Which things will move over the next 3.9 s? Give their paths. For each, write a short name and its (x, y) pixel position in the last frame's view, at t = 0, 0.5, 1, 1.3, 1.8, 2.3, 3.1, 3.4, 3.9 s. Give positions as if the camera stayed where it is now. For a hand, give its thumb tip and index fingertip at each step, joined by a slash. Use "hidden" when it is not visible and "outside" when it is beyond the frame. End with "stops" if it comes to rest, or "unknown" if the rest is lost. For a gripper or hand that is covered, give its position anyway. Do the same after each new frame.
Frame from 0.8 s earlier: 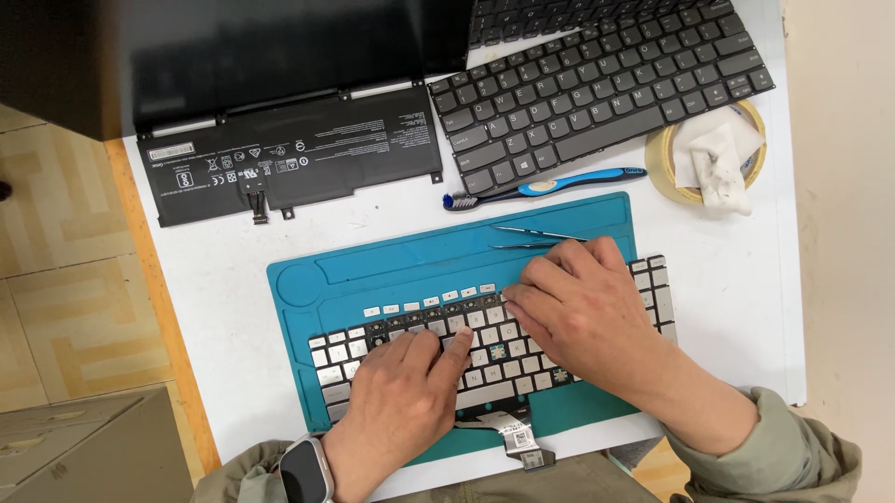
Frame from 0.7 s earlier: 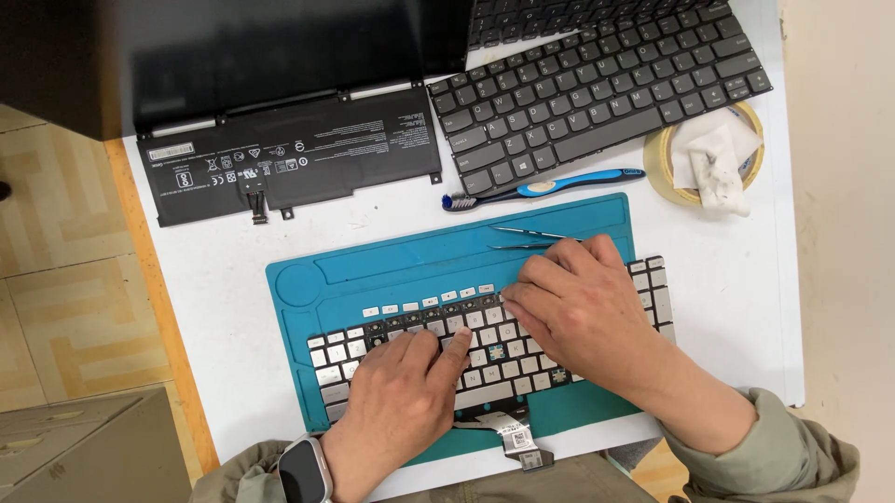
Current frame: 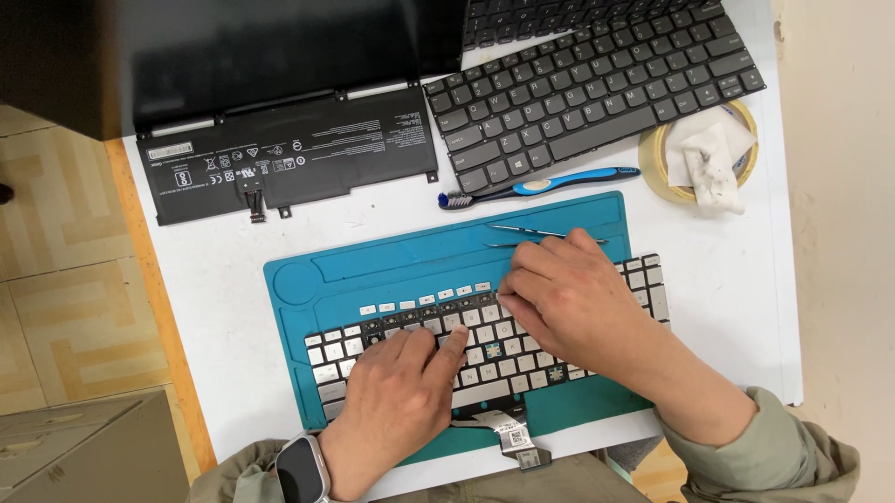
metal tweezers: (537, 235) (537, 235) (537, 235) (537, 228) (546, 217) stops
right hand: (500, 294)/(515, 296) (501, 295)/(511, 298) (508, 278)/(507, 280) (507, 278)/(511, 279) (506, 286)/(514, 285) (503, 281)/(503, 279) (527, 294)/(527, 285) (522, 291)/(524, 287) (525, 291)/(532, 294)

